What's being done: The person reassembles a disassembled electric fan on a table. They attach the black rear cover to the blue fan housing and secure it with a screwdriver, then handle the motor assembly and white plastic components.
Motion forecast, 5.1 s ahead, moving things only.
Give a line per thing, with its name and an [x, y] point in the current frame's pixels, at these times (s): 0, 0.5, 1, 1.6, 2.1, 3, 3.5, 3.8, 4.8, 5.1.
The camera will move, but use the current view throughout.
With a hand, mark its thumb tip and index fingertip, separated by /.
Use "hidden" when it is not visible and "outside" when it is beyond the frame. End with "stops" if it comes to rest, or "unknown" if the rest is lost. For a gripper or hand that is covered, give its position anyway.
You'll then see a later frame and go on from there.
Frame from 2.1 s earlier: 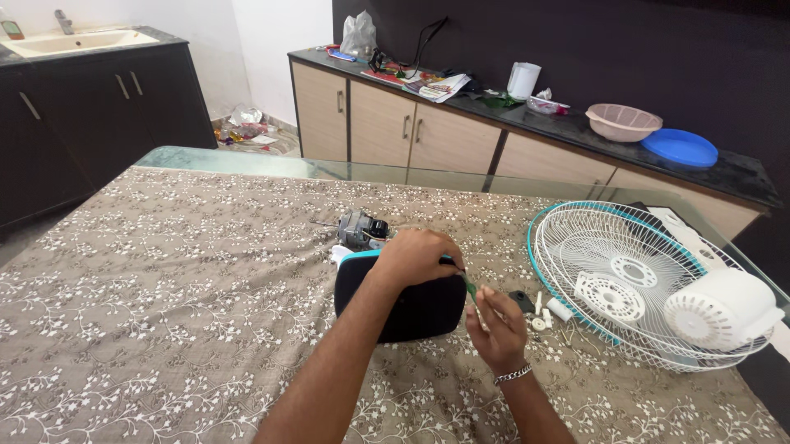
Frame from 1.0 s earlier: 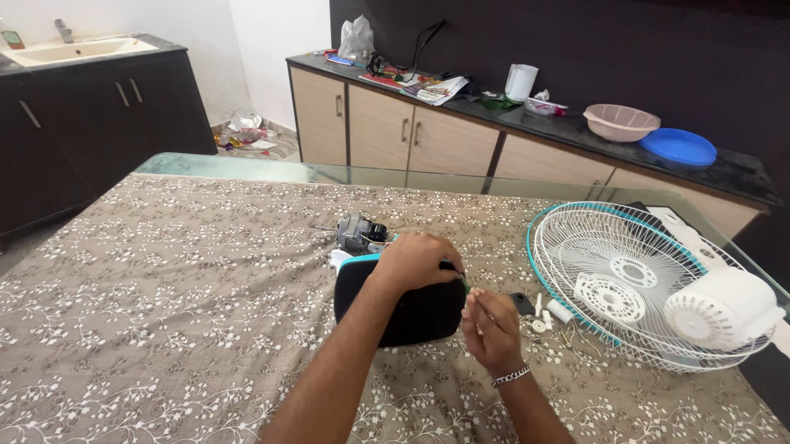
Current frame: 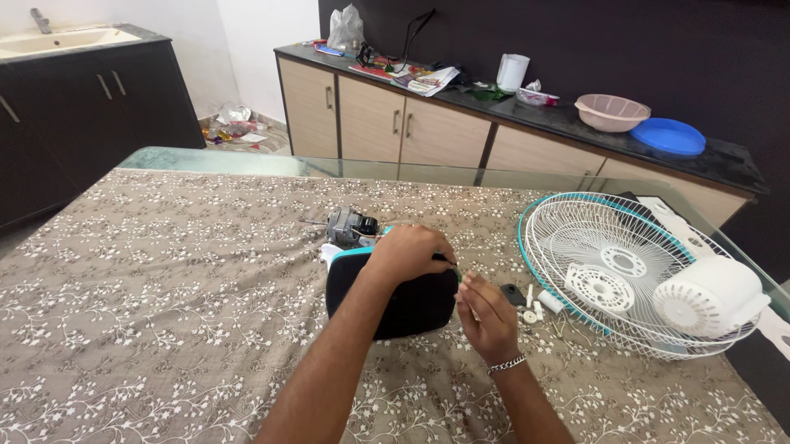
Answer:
black and teal fan base: [393, 292] [393, 293] [393, 293] [392, 294] [392, 293] [391, 294] [392, 282] [395, 270] [382, 258] [387, 262]
green-handled screwdriver: [460, 277] [466, 279] [459, 281] [513, 274] [516, 332] [479, 301] [467, 298] stops
left hand: [445, 270]/[450, 260] [448, 272]/[450, 261] [448, 270]/[450, 261] [450, 271]/[452, 255] [455, 269]/[451, 254] [353, 257]/[303, 241] [352, 296]/[345, 283] [348, 280]/[347, 280] [419, 290]/[407, 276] [421, 293]/[414, 283]
right hand: [461, 297]/[463, 287] [467, 291]/[466, 286] [453, 298]/[453, 295] [499, 272]/[495, 274] [507, 351]/[506, 348] [463, 307]/[468, 304] [450, 304]/[452, 308] [443, 301]/[445, 307] [448, 305]/[447, 301] [448, 301]/[445, 294]

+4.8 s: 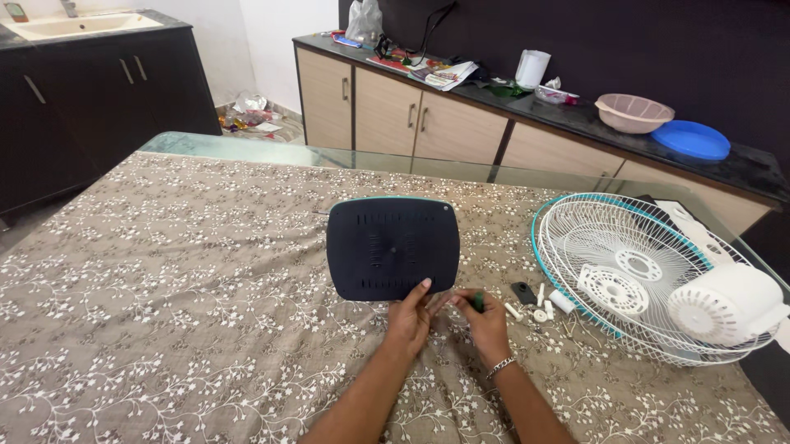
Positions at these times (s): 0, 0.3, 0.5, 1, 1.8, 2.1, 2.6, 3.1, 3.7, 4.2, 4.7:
green-handled screwdriver: [476, 302] [474, 297] [476, 297] [474, 297] [466, 305] [466, 303] [464, 303] [514, 285] [482, 296] [481, 299] [476, 299]
right hand: [456, 299]/[455, 295] [456, 295]/[453, 288] [457, 291]/[453, 287] [455, 292]/[452, 289] [450, 297]/[450, 283] [447, 298]/[453, 285] [448, 295]/[453, 286] [507, 282]/[497, 280] [467, 297]/[475, 291] [466, 299]/[476, 291] [462, 300]/[471, 291]

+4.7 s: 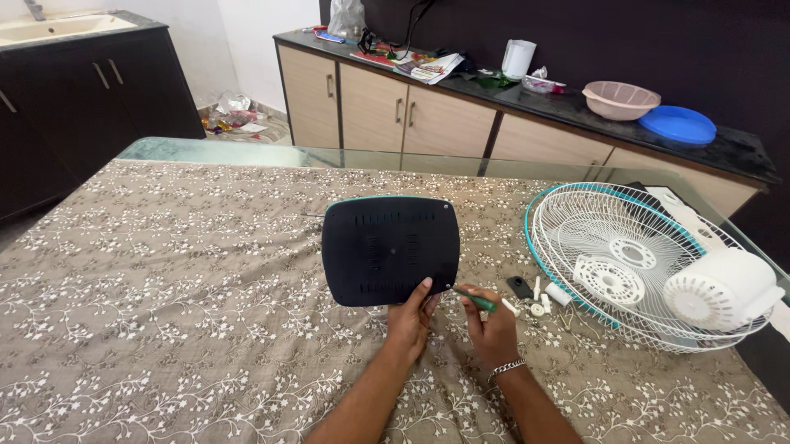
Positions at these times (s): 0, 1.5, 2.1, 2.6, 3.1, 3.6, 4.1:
green-handled screwdriver: [478, 300] [467, 300] [464, 297] stops
right hand: [463, 301]/[472, 291] [466, 307]/[464, 297] [461, 306]/[460, 294] [448, 312]/[449, 303] [456, 310]/[458, 300] stops

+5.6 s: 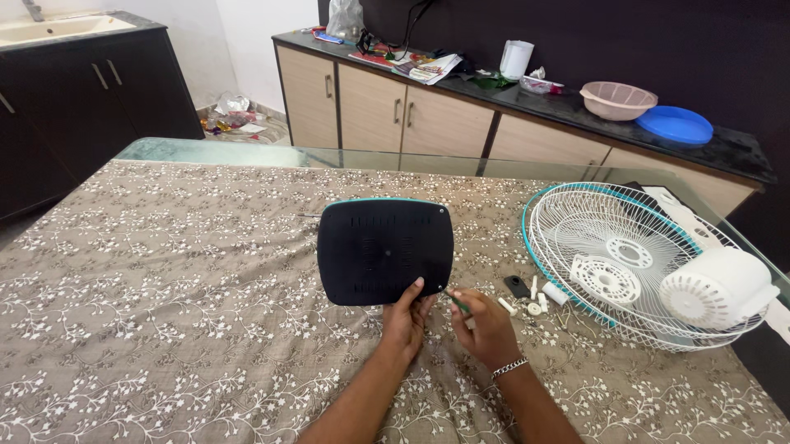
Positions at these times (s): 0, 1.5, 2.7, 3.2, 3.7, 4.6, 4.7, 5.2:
black and teal fan base: [385, 252] [388, 252] [417, 254] [402, 266] [413, 262] [398, 232] stops
green-handled screwdriver: [457, 302] [479, 296] [502, 327] [494, 323] [446, 298] [424, 302] [426, 302] [428, 310]
left hand: [421, 283]/[410, 276] [425, 287]/[404, 272] [396, 273]/[373, 268] [374, 266]/[339, 252] [383, 285]/[370, 264] [384, 278]/[375, 267] stops
right hand: [449, 307]/[457, 295] [471, 295]/[473, 292] [499, 344]/[501, 333] [491, 343]/[494, 332] [428, 310]/[427, 307] [406, 302]/[402, 303] [407, 302]/[403, 302] [404, 309]/[405, 289]

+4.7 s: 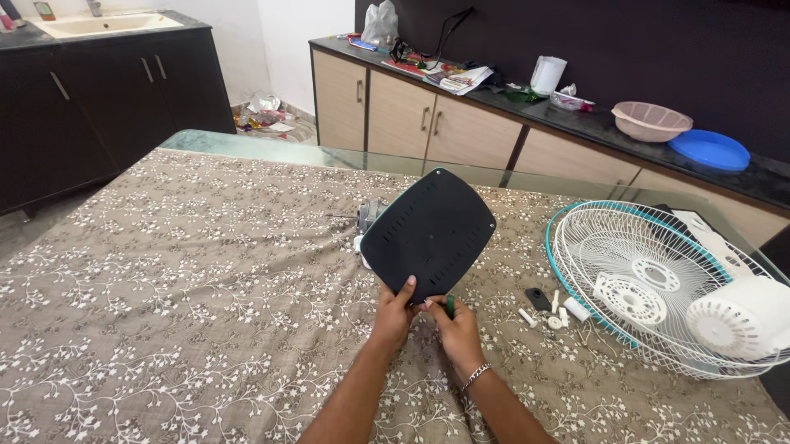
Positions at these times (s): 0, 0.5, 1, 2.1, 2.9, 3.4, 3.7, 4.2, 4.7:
green-handled screwdriver: [449, 306] [452, 313] [446, 313] [476, 289] [463, 302] [456, 302] [447, 299] [442, 306] [438, 309]
left hand: [411, 279]/[402, 266] [407, 276]/[402, 265] [413, 279]/[407, 269] [417, 281]/[406, 265] [424, 296]/[408, 265] [423, 296]/[402, 262] [422, 296]/[404, 262] [418, 293]/[402, 261] [413, 277]/[405, 263]
right hand: [431, 304]/[426, 303] [428, 310]/[430, 291] [424, 312]/[429, 297] [468, 290]/[464, 276] [458, 303]/[462, 294] [449, 307]/[458, 288] [445, 309]/[448, 289] [432, 318]/[437, 306] [438, 319]/[436, 303]

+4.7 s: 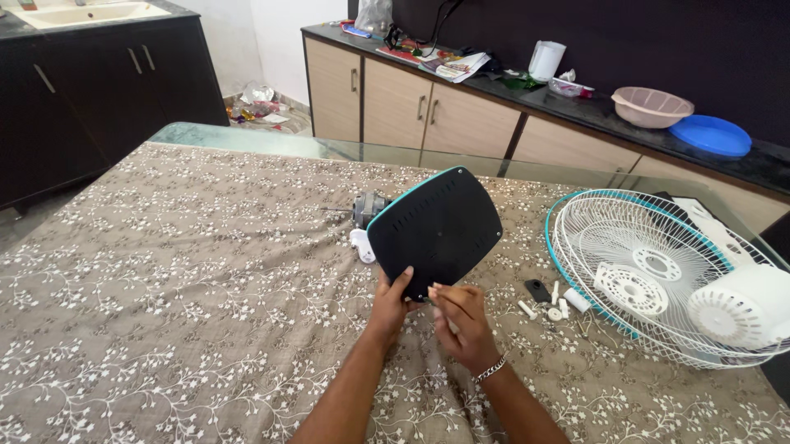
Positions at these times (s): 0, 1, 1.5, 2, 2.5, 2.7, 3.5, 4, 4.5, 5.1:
left hand: [410, 270]/[402, 255] [394, 259]/[391, 253] [404, 264]/[397, 255] stops

